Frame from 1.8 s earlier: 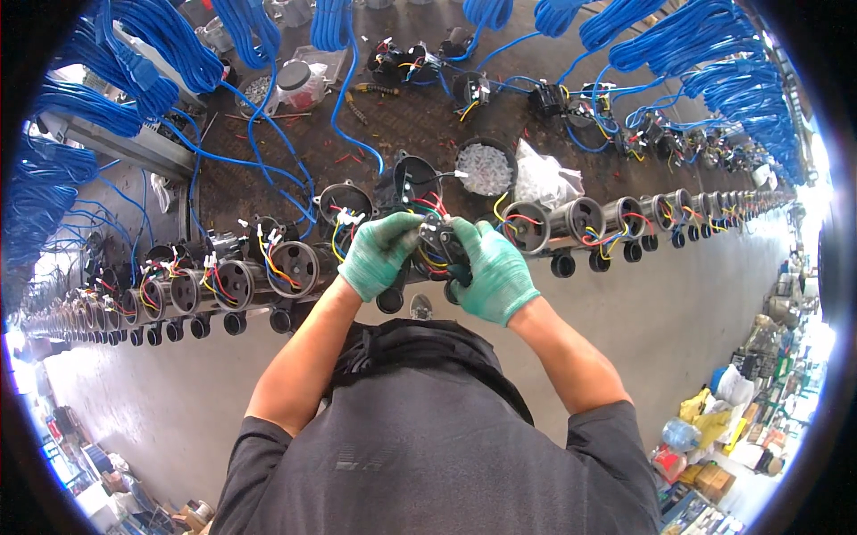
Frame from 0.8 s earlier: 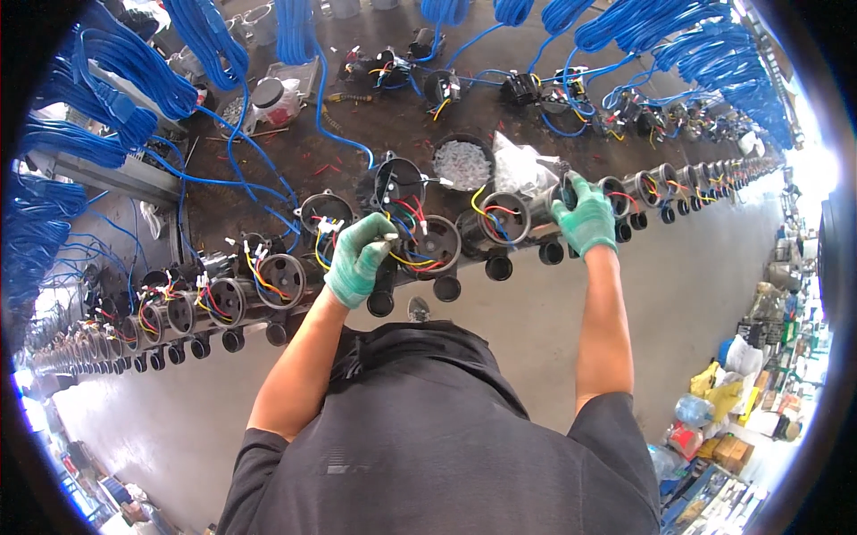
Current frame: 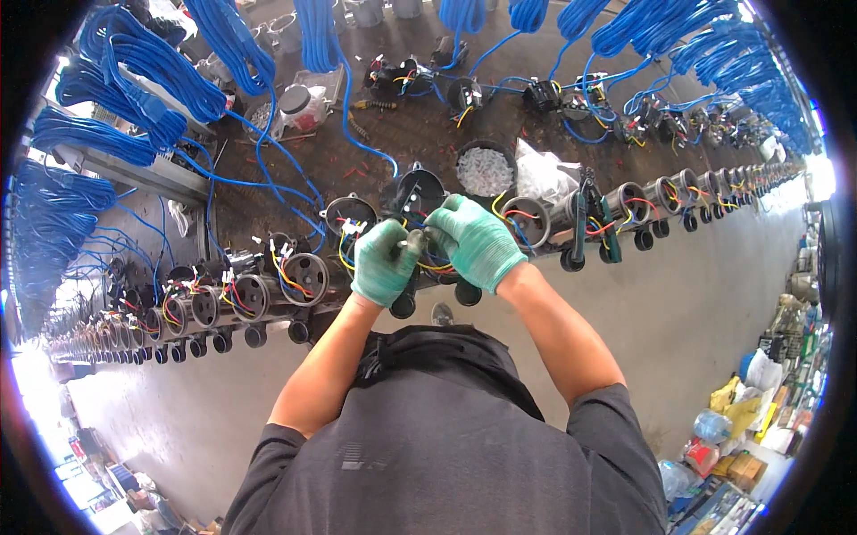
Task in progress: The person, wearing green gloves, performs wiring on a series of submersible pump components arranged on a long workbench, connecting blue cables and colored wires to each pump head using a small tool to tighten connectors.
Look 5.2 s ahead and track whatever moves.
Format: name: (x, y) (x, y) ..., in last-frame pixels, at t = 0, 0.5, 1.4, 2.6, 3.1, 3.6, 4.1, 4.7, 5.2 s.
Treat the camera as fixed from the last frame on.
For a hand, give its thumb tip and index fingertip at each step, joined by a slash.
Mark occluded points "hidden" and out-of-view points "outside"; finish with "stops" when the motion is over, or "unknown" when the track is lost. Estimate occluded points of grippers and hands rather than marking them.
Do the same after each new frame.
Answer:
left hand: (418, 235)/(411, 239) (420, 229)/(426, 218) (424, 226)/(428, 219) (425, 230)/(429, 222) (430, 241)/(434, 227) (432, 242)/(434, 230) (430, 243)/(434, 230) stops
right hand: (437, 240)/(430, 227) (423, 224)/(432, 225) (450, 271)/(448, 270) (448, 228)/(438, 216) (445, 229)/(449, 227) (460, 232)/(447, 212) (442, 236)/(441, 248) (437, 238)/(444, 235) (488, 156)/(499, 156)

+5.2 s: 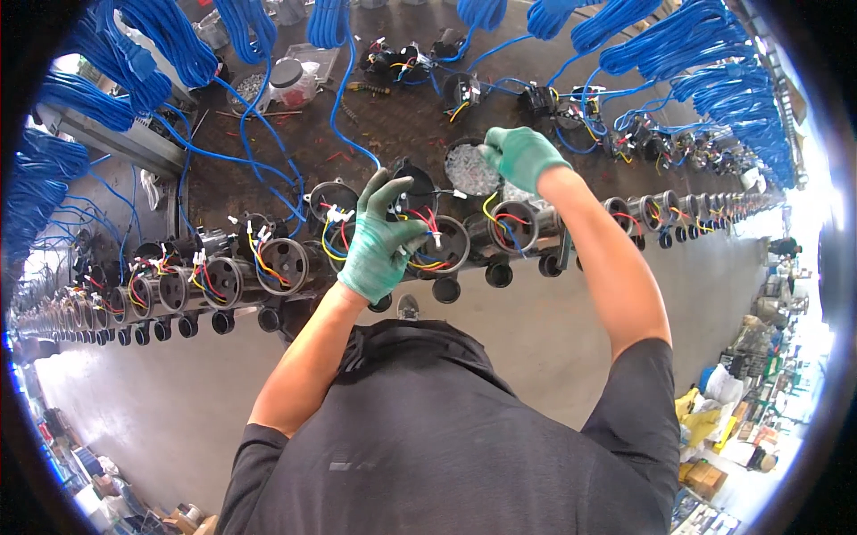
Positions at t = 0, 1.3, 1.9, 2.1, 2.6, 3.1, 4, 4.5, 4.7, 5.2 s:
green-handled crimping pliers: (569, 230) (569, 230) (569, 230) (569, 230) (569, 230) (569, 230) (572, 224) (548, 239) (464, 256) (443, 255)
left hand: (421, 242)/(426, 231) (419, 235)/(422, 225) stops
right hand: (483, 155)/(492, 156) (454, 226)/(451, 210) (421, 234)/(428, 227) (442, 245)/(467, 239) (424, 431)/(449, 411) (419, 454)/(406, 420) (554, 254)/(588, 205) (527, 272)/(554, 211) (462, 297)/(480, 233) (452, 294)/(453, 234)

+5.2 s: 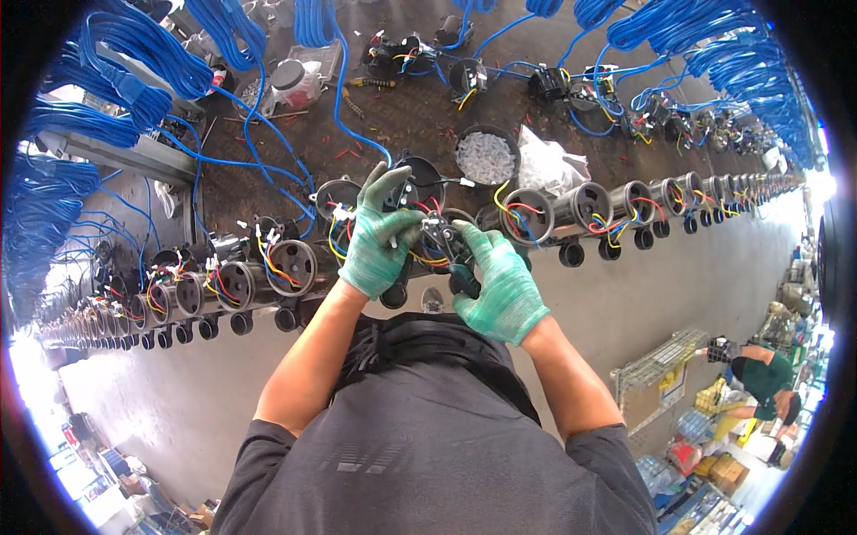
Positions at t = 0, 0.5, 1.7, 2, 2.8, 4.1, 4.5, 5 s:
green-handled crimping pliers: (451, 250) (442, 245) (591, 211) stops
right hand: (465, 289)/(462, 227) (459, 279)/(456, 220) (502, 225)/(502, 200) (438, 224)/(434, 214) (424, 260)/(435, 251) (469, 279)/(464, 263) (458, 261)/(450, 255) (471, 272)/(463, 259)

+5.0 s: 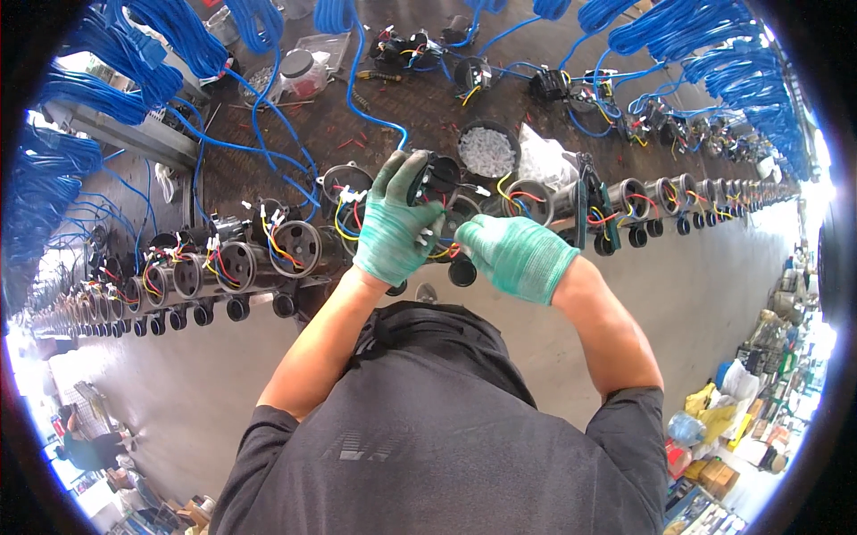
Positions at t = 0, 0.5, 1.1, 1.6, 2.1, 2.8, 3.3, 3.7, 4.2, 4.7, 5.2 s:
right hand: (475, 257)/(467, 244) (465, 214)/(459, 207) (452, 224)/(455, 216) (459, 232)/(459, 207) (468, 214)/(465, 209) (473, 218)/(463, 202) (456, 222)/(453, 237) (490, 141)/(495, 140) (507, 164)/(503, 160) (502, 147)/(490, 132) (467, 226)/(463, 208)

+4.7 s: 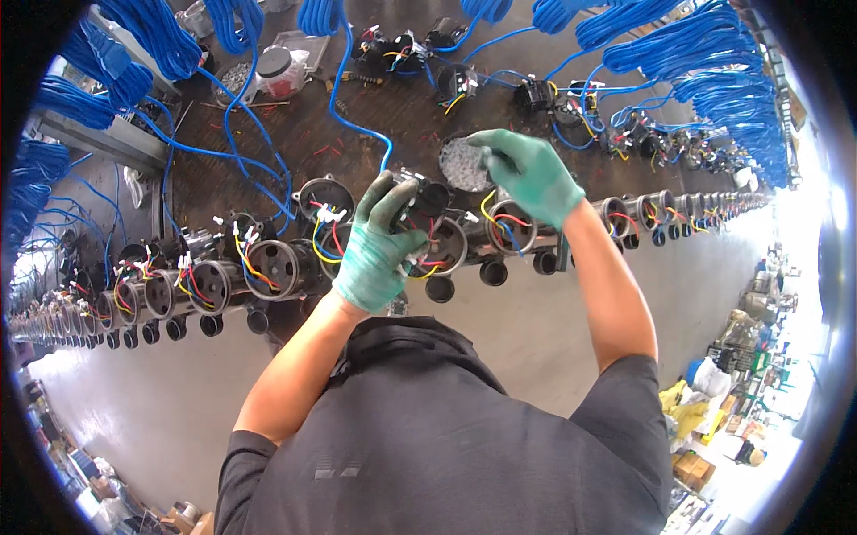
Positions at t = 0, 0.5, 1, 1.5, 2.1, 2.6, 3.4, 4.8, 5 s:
green-handled crimping pliers: (566, 234) (566, 234) (566, 234) (567, 209) (457, 269) (441, 267) (622, 192) (610, 244) (610, 244)
black pump cap with blue cable: (419, 198) (418, 198) (420, 199) (415, 201) (419, 199) (421, 202) (396, 188) (382, 198) (384, 198)
white plastic bag: (531, 178) (531, 178) (531, 178) (531, 178) (531, 178) (531, 178) (531, 178) (568, 156) (587, 154)
left hand: (416, 249)/(424, 238) (411, 249)/(423, 236) (415, 248)/(427, 235) (417, 247)/(423, 238) (413, 247)/(421, 239) (414, 247)/(423, 231) (403, 220)/(406, 216) (397, 221)/(396, 208) (399, 223)/(400, 205)
right hand: (489, 166)/(477, 150) (451, 249)/(447, 231) (430, 250)/(438, 240) (551, 236)/(581, 188) (454, 301)/(471, 243) (448, 296)/(454, 242) (600, 206)/(626, 173) (567, 145)/(560, 136) (508, 166)/(491, 160)

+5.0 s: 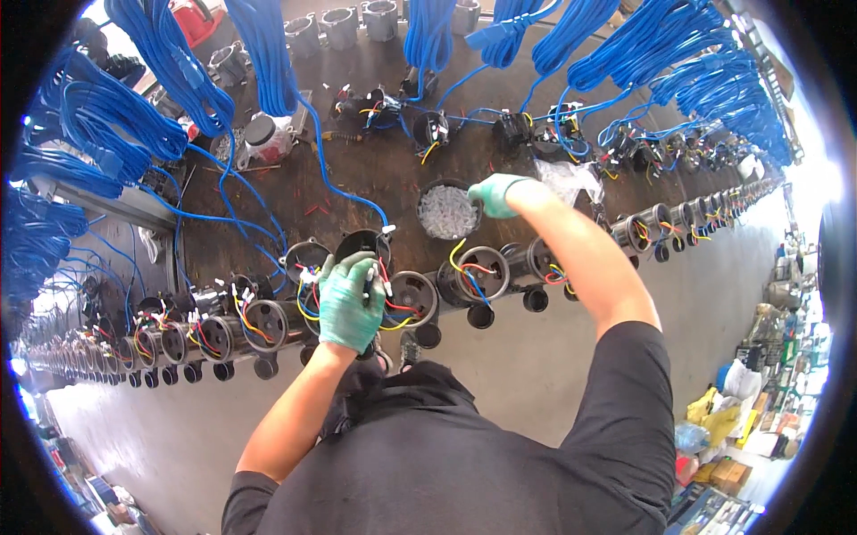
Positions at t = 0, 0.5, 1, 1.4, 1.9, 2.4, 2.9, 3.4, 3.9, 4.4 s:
black pump cap with blue cable: (380, 110) (380, 110) (357, 114) (443, 176) (447, 157) (416, 166) (361, 156) (362, 170) (370, 197) (423, 180)
black pump cap with blue cable: (419, 86) (419, 86) (419, 86) (487, 222) (470, 240) (414, 224) (396, 204) (381, 188) (368, 173) (462, 132)
black bowl of clear wire connectors: (447, 211) (519, 201) (533, 203) (546, 205) stops
left hand: (377, 278)/(374, 263) (393, 289)/(390, 268) (383, 284)/(368, 256) (408, 224)/(396, 187) (334, 1)/(381, 36) (261, 37)/(339, 45) outside (207, 3)/outside (281, 53)/(300, 34) outside
right hand: (493, 205)/(477, 201) (543, 197)/(544, 189) (390, 131)/(402, 141) (508, 68)/(480, 46) (478, 102)/(460, 82) (425, 223)/(410, 214) (403, 232)/(402, 228) (410, 245)/(381, 231) (475, 146)/(465, 142) (540, 104)/(532, 92)

